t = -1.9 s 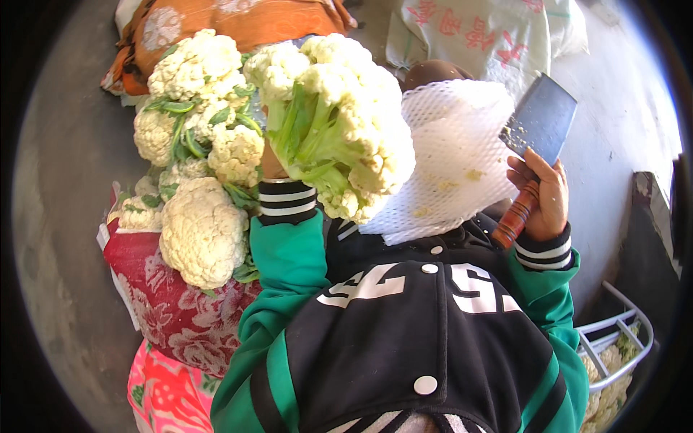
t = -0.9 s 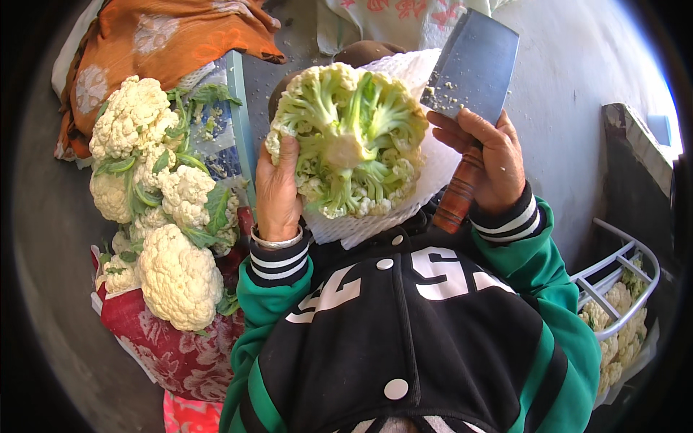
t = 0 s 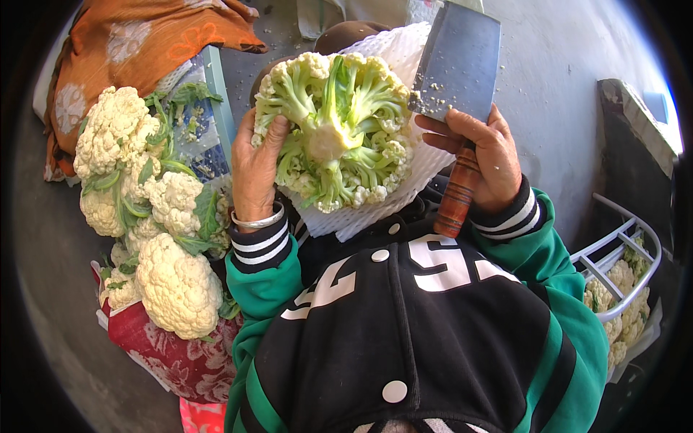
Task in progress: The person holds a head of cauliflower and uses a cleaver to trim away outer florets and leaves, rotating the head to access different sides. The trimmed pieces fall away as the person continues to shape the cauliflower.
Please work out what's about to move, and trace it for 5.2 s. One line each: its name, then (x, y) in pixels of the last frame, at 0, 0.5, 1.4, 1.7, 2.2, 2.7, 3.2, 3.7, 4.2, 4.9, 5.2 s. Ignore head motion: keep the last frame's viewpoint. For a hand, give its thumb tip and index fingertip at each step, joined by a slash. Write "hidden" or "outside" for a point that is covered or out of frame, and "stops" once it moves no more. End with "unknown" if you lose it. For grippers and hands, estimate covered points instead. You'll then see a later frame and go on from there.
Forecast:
cleaver with wooden handle: (459, 78) (447, 74) (450, 76) (450, 78) (449, 79) (448, 83) (462, 97) (438, 108) (450, 101) (451, 88) (449, 84)
left hand: (283, 111)/(279, 104) (285, 113)/(279, 105) (383, 106)/(382, 83) (386, 105)/(381, 92) (285, 67)/(280, 64) (324, 136)/(317, 123) (378, 165)/(384, 137) (384, 162)/(386, 153) (310, 134)/(296, 138) (303, 168)/(279, 156) (347, 205)/(328, 176)
right hand: (450, 112)/(447, 90) (440, 111)/(439, 88) (444, 117)/(442, 92) (442, 118)/(440, 92) (440, 116)/(438, 87) (440, 115)/(438, 89) (464, 144)/(455, 111) (448, 161)/(438, 124) (455, 151)/(445, 116) (458, 138)/(455, 114) (458, 137)/(456, 113)

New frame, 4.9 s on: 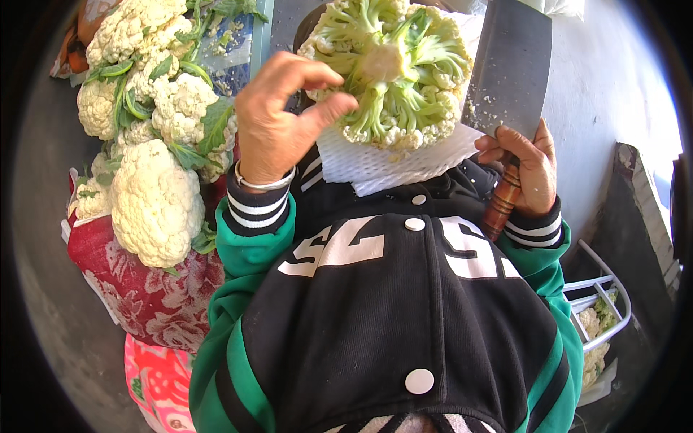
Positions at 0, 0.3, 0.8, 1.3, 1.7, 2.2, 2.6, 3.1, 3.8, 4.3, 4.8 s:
cleaver with wooden handle: (508, 82) (508, 79) (508, 81) (507, 80) (505, 79) (506, 77) (508, 78) (507, 78) (523, 61) (496, 54) (503, 55)
left hand: (350, 99)/(329, 78) (377, 155)/(374, 116) (372, 151)/(378, 128) (369, 139)/(375, 127) (359, 113)/(354, 107) (290, 87)/(285, 75) (377, 151)/(371, 136) (353, 113)/(345, 109) (373, 122)/(326, 89) (417, 158)/(414, 121) (410, 129)/(407, 111)
right hand: (502, 128)/(502, 107) (502, 127)/(503, 107) (502, 130)/(505, 103) (499, 129)/(503, 102) (498, 129)/(502, 103) (499, 128)/(503, 105) (500, 129)/(503, 104) (498, 129)/(502, 104) (511, 123)/(513, 106) (490, 105)/(492, 84) (492, 107)/(496, 88)

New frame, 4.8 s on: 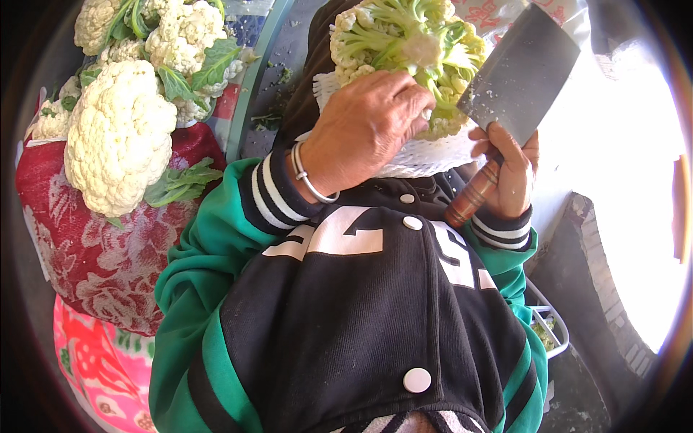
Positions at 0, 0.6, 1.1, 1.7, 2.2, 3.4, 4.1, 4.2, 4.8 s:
cleaver with wooden handle: (516, 87) (494, 72) (506, 71) (508, 76) (510, 77) (484, 55) (481, 56) (481, 56) (499, 63)
left hand: (421, 123)/(426, 105) (411, 126)/(418, 109) (321, 40)/(308, 32) (319, 56)/(323, 48) (334, 83)/(328, 80) (317, 79)/(313, 74) (351, 77)/(339, 77) (347, 77)/(337, 76) (299, 45)/(291, 42)
right hand: (494, 126)/(500, 112) (456, 133)/(462, 119) (468, 125)/(477, 110) (477, 119)/(489, 109) (481, 117)/(492, 107) (459, 106)/(469, 91) (457, 107)/(465, 94) (456, 108)/(464, 94) (469, 109)/(480, 96)

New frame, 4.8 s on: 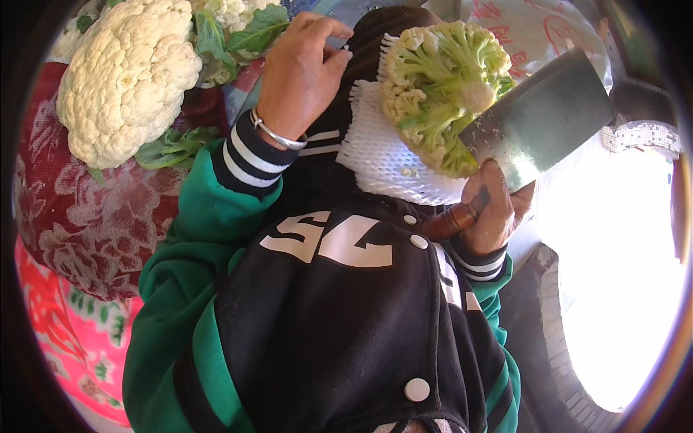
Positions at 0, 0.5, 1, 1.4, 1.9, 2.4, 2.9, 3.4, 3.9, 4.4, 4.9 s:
cleaver with wooden handle: (531, 128) (527, 126) (526, 125) (524, 122) (528, 124) (532, 130) (532, 129) (539, 129) (537, 117) (532, 106) (531, 107)
left hand: (354, 42)/(346, 36) (403, 130)/(405, 111) (399, 73)/(397, 72) (357, 33)/(366, 34) (428, 127)/(428, 101) (436, 112)/(431, 107) (430, 70)/(436, 55) (435, 134)/(404, 22) (430, 135)/(401, 24) (431, 140)/(413, 27) (431, 135)/(402, 30)
right hand: (492, 159)/(503, 150) (489, 161)/(500, 146) (485, 160)/(493, 151) (482, 161)/(489, 151) (482, 161)/(491, 152) (487, 164)/(495, 157) (486, 162)/(493, 156) (497, 167)/(504, 154) (496, 155)/(501, 145) (491, 145)/(495, 134) (495, 148)/(493, 139)

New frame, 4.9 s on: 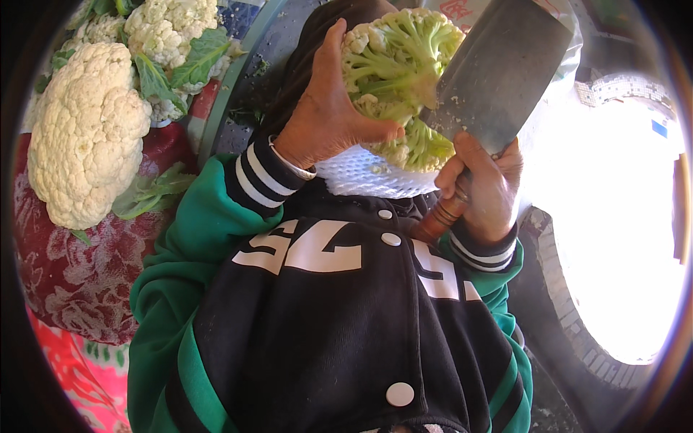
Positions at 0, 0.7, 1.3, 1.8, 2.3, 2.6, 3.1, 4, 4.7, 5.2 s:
cleaver with wooden handle: (497, 84) (483, 73) (490, 78) (488, 81) (480, 67) (487, 80) (462, 58) (498, 89) stops
left hand: (396, 129)/(348, 25) (393, 132)/(350, 28) (397, 133)/(349, 30) (397, 131)/(348, 30) (397, 137)/(353, 34) (397, 132)/(350, 32) (395, 137)/(352, 34) (412, 90)/(399, 75) (390, 64)/(387, 59) (289, 38)/outside
right hand: (463, 134)/(460, 125) (464, 132)/(459, 128) (457, 122)/(449, 119) (445, 114)/(439, 112) (456, 119)/(449, 111) (442, 110)/(435, 110) (451, 107)/(441, 102) (468, 118)/(468, 108) (463, 116)/(462, 106) (463, 116)/(465, 108)

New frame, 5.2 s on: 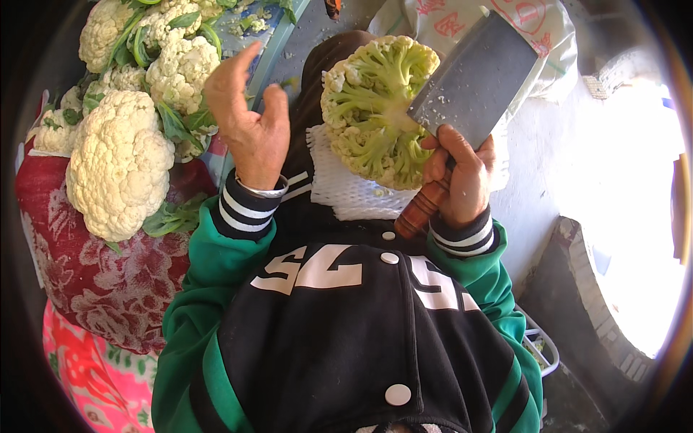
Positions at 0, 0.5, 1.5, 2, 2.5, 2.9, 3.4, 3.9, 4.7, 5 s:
cauliflower head with pale green stalks: (381, 110) (396, 109) (398, 94) (398, 87) (397, 86) (396, 86) (398, 91) (394, 91) (390, 100) (386, 99)
cleaver with wooden handle: (471, 91) (483, 110) (347, 140) (342, 129) (341, 123) (349, 126) (347, 119) (354, 122) (474, 93) (469, 90)
left hand: (277, 83)/(269, 49) (401, 157)/(352, 56) (380, 172)/(377, 139) (376, 164)/(377, 129) (370, 150)/(372, 122) (381, 155)/(380, 125) (387, 147)/(381, 114) (389, 152)/(387, 124) (383, 135)/(372, 114) (383, 140)/(375, 119)
right hand: (444, 128)/(448, 120) (459, 144)/(468, 131) (432, 172)/(427, 130) (425, 158)/(419, 115) (424, 135)/(415, 103) (431, 142)/(424, 103) (431, 137)/(422, 99) (433, 122)/(423, 91) (464, 126)/(466, 120) (458, 121)/(457, 109)

